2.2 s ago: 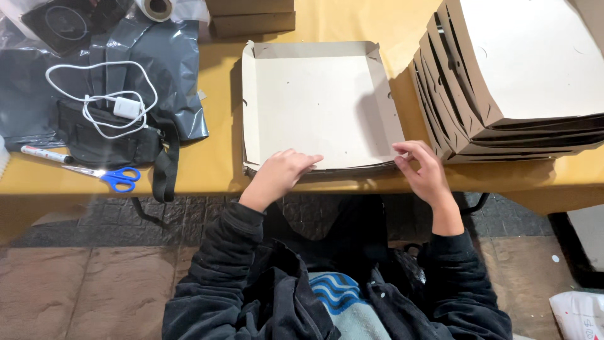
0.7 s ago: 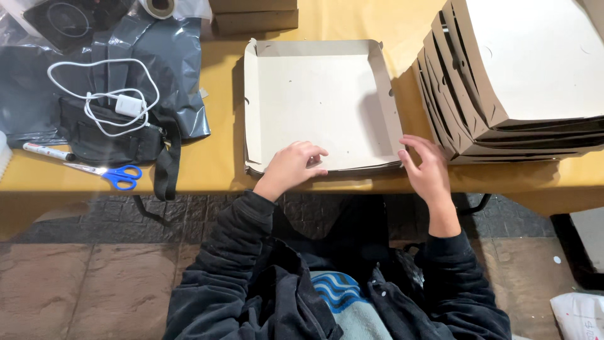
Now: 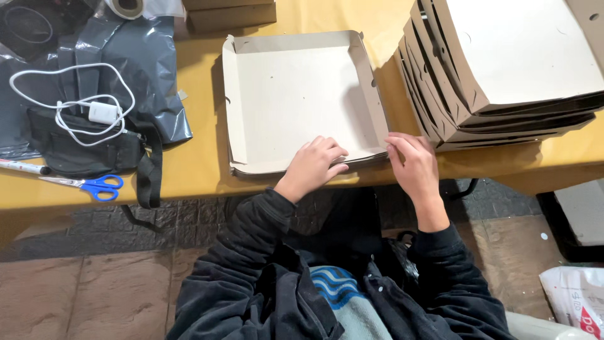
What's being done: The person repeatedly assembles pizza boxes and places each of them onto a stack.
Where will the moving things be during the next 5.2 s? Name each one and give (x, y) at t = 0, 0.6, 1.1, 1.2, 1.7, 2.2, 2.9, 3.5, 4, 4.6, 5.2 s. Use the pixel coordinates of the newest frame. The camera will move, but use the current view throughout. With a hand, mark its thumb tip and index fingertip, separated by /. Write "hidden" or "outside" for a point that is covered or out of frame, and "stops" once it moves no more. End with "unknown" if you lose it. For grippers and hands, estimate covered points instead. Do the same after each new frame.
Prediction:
cardboard pizza box tray: (304, 100) (302, 99) (302, 98) (303, 98) (301, 95) (300, 96) (299, 97) (294, 95) (299, 117) (305, 112) (304, 107)
left hand: (345, 169)/(345, 157) (361, 159)/(359, 148) (361, 146)/(359, 146) (363, 142)/(357, 142) (366, 137)/(359, 136) (363, 139)/(359, 139) (288, 164)/(289, 150) (253, 162)/(248, 163) (309, 212)/(302, 206) (325, 203)/(321, 187) (328, 204)/(329, 181)
right hand: (390, 146)/(387, 141) (397, 146)/(387, 141) (393, 144)/(381, 134) (399, 139)/(389, 130) (392, 127)/(392, 124) (378, 134)/(384, 125) (376, 143)/(372, 134) (382, 130)/(378, 127) (387, 133)/(381, 123) (332, 205)/(323, 203) (327, 195)/(321, 191)

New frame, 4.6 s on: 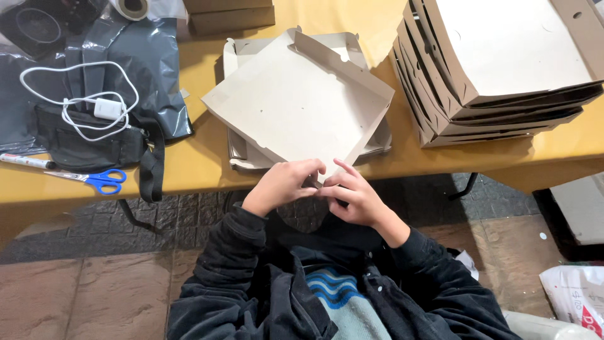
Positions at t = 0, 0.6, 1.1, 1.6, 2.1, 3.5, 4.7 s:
cardboard pizza box tray: (300, 106) (299, 102) (302, 102) (316, 110) (313, 114) (308, 105) (313, 113)
left hand: (320, 195)/(316, 179) (323, 197)/(324, 174) (314, 185)/(320, 168) (261, 161)/(256, 156) (282, 191)/(275, 186) (317, 194)/(309, 179) (254, 172)/(253, 172)
right hand: (328, 196)/(318, 193) (322, 187)/(316, 183) (319, 189)/(321, 171) (356, 182)/(357, 178) (381, 162)/(376, 154) (318, 188)/(308, 183) (371, 174)/(369, 170)

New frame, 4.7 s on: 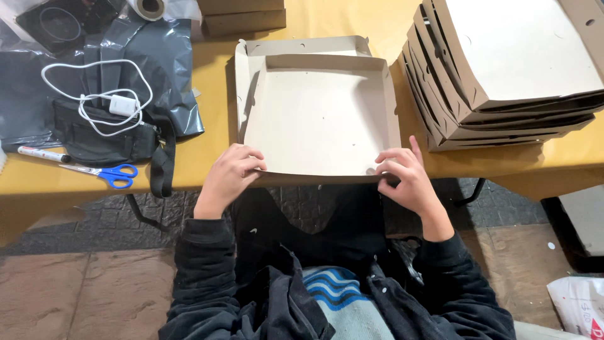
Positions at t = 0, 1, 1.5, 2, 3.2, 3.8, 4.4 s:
cardboard pizza box tray: (323, 116) (322, 113) (321, 113) (322, 111) (468, 44) (542, 39) (532, 47)
left hand: (263, 173)/(263, 173) (314, 194)/(308, 184) (318, 198)/(314, 185) (317, 199)/(311, 185) (386, 126)/(377, 118) (506, 86)/(496, 78) (496, 91)/(485, 78)
right hand: (379, 178)/(378, 174) (317, 201)/(315, 197) (323, 200)/(319, 198) (317, 189)/(316, 178) (394, 164)/(404, 148) (436, 155)/(446, 143) (429, 154)/(434, 142)

